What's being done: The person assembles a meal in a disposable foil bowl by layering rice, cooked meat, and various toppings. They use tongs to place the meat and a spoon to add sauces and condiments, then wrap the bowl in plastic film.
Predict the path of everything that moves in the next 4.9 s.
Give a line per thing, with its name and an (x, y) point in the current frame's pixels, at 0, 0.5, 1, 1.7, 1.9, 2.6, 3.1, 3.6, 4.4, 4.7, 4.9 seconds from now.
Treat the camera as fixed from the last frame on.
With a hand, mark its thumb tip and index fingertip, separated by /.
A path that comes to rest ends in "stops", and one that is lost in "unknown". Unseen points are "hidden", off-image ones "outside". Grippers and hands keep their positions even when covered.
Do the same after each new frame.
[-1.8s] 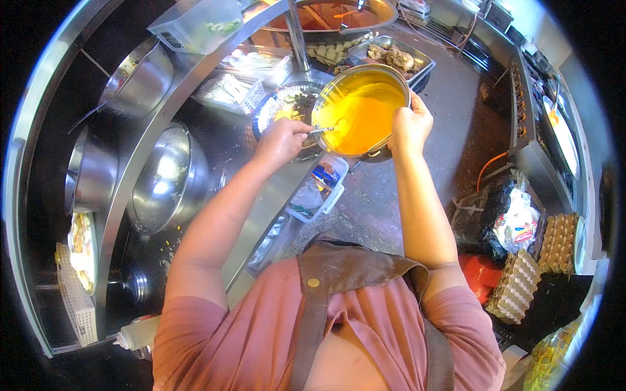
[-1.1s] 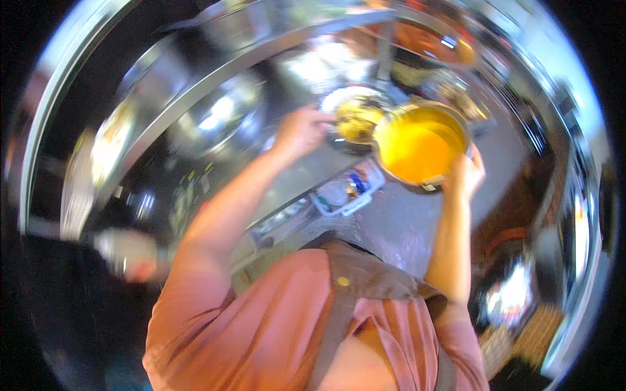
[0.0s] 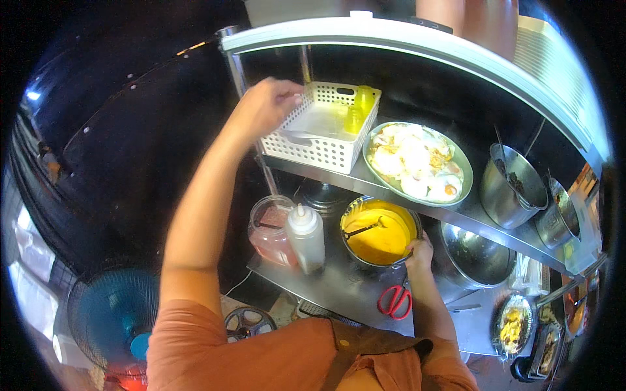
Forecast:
small yellow plastic cup: (354, 119) (349, 115) (399, 167) (303, 259) (313, 251) (299, 222) (304, 224) (403, 308) (505, 360) (516, 368) (528, 361)
small metal condiment spoon: (269, 226) (269, 226) (276, 221) (283, 216) (285, 215) (259, 216) (269, 222) hidden hidden hidden hidden
clear cup of pink sauce: hidden hidden hidden hidden hidden hidden hidden hidden (525, 307) (513, 299) (511, 299)
left hand: (302, 101)/(301, 92) (354, 121)/(358, 101) (405, 187)/(408, 128) (281, 215)/(282, 212) (280, 215)/(279, 209) (240, 228)/(244, 228) (238, 237)/(242, 231) (372, 285)/(372, 264) (521, 314)/(529, 302) (512, 304)/(517, 295) (509, 306)/(513, 294)
right hand: (410, 245)/(414, 225) (406, 269)/(417, 256) (428, 227)/(407, 207) (291, 272)/(298, 245) (301, 260)/(314, 236) (285, 231)/(305, 213) (288, 230)/(309, 214) (390, 319)/(417, 300) (512, 363)/(514, 357) (529, 367)/(528, 361) (539, 361)/(539, 355)

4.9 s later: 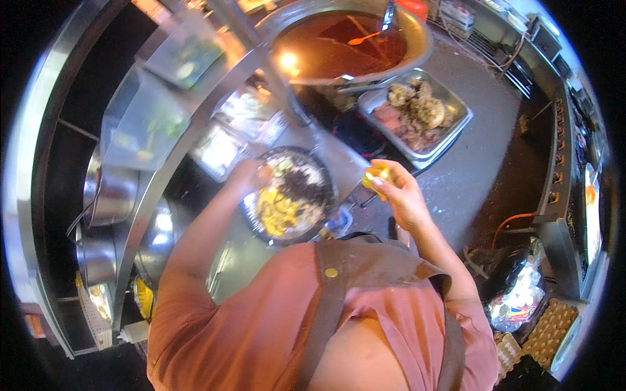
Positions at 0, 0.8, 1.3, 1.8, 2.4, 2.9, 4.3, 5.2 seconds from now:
small yellow plastic cup: (377, 178) (421, 98) (438, 94) (434, 95) (429, 79) (407, 55) (435, 67) (498, 115)
small metal ladle: hidden hidden (331, 72) (330, 59) (342, 58) (362, 39) (372, 34) (519, 121)
clear cup of chili oil: hidden (420, 88) (438, 93) (434, 94) (428, 78) (406, 54) (435, 67) (499, 116)
left hand: (269, 183)/(262, 165) (412, 80)/(399, 76) (320, 77)/(306, 76) (321, 39)/(315, 43) (352, 52)/(342, 54) (350, 21)/(337, 27) (371, 43)/(363, 41) (503, 158)/(516, 149)
right hand: (375, 180)/(374, 164) (420, 109)/(419, 86) (437, 105)/(438, 84) (434, 105)/(435, 86) (429, 90)/(432, 68) (405, 60)/(409, 43) (434, 81)/(440, 56) (492, 126)/(506, 109)

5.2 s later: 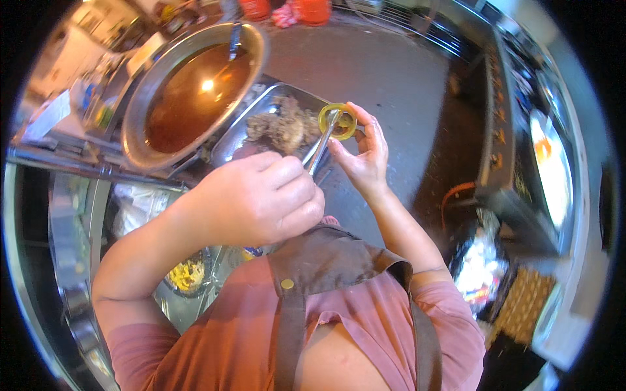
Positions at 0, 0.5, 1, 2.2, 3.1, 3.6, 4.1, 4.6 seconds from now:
small yellow plastic cup: (337, 121) (439, 246) (479, 291) (496, 324) (495, 316) (470, 272) (302, 228) (221, 202)
small metal ladle: (322, 145) (447, 295) (501, 324) hidden (514, 298) (459, 218) (177, 145) hidden
clear cup of chili oil: (338, 122) (438, 241) (475, 289) hidden (491, 313) (469, 267) (304, 227) (221, 202)
left hand: (293, 213)/(308, 197) (399, 319)/(416, 317) (477, 334)/(484, 334) (505, 355)/(511, 353) (508, 299)/(510, 293) (442, 208)/(429, 201) (159, 135)/(162, 145) (201, 200)/(194, 194)
right hand: (328, 142)/(350, 107) (423, 255)/(456, 239) (469, 298)/(490, 285) (485, 329)/(505, 318) (486, 319)/(502, 315) (460, 282)/(481, 261) (302, 248)/(308, 209) (227, 215)/(212, 192)

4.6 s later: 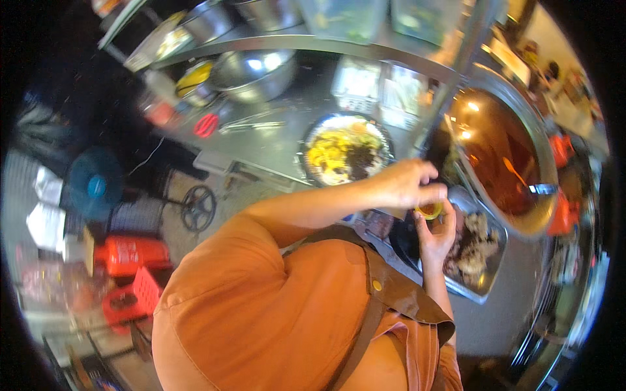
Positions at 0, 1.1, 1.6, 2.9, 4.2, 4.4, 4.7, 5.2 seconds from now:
small yellow plastic cup: (428, 207) (389, 196) (397, 197) (164, 93) hidden hidden hidden hidden
clear cup of chili oil: (427, 205) (377, 130) (370, 139) stops
left hand: (437, 194)/(432, 174) (371, 132)/(384, 123) (363, 138)/(374, 136) (170, 88)/(165, 84) (353, 83)/(357, 79) (360, 90)/(354, 82) (361, 73)/(352, 65) (335, 98)/(338, 97)
right hand: (416, 214)/(437, 195) (379, 202)/(402, 189) (388, 204)/(409, 190) (346, 196)/(340, 196) (409, 100)/(412, 101) (405, 97)/(410, 98) (405, 97)/(405, 90) (365, 111)/(369, 107)

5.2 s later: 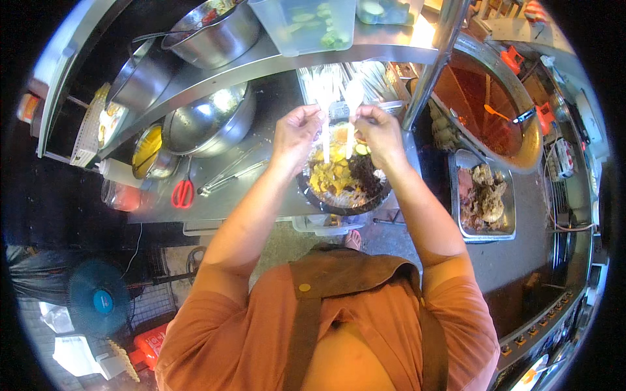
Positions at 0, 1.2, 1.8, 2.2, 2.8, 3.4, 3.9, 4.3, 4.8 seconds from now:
white plastic fork: (325, 119) (306, 150) (314, 154) stops
white plastic spoon: (352, 115) (309, 152) (318, 156) stops
white paper order slip: hidden hidden outside outside hidden (490, 103) (449, 116) (449, 87) (459, 79)
left hand: (322, 115)/(323, 112) (307, 144)/(305, 142) (294, 236)/(289, 239) (318, 294)/(309, 285) unknown
right hand: (355, 118)/(356, 112) (476, 26)/(461, 24) outside outside (551, 49)/(541, 34) (479, 166)/(482, 147) (436, 191)/(435, 162) (441, 161)/(438, 130) (448, 141)/(443, 116)

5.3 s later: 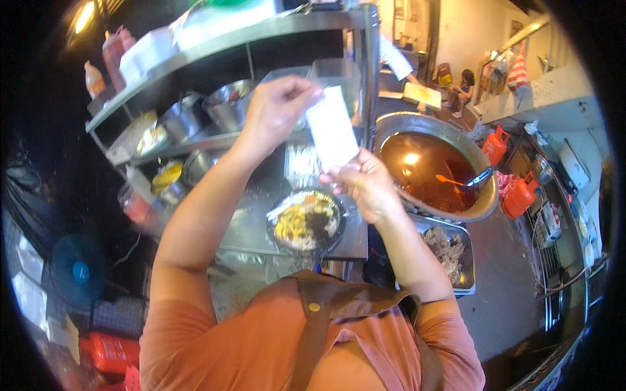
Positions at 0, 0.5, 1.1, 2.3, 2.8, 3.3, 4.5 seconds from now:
white paper order slip: (333, 128) (295, 151) (294, 96) (350, 40) (354, 41) hidden (332, 30)
white paper order slip: hidden hidden hidden (293, 12) (271, 19) hidden (281, 40)
left hand: (320, 95)/(316, 94) (275, 128)/(276, 128) (273, 73)/(271, 77) (292, 10)/(277, 6) (267, 23)/(275, 12) (274, 16)/(278, 9) (272, 1)/outside
right hand: (333, 168)/(335, 153) (381, 116)/(384, 111) (319, 84)/(312, 79) (349, 65)/(346, 65) (347, 70)/(346, 70) (350, 83)/(350, 78) (282, 66)/(284, 61)

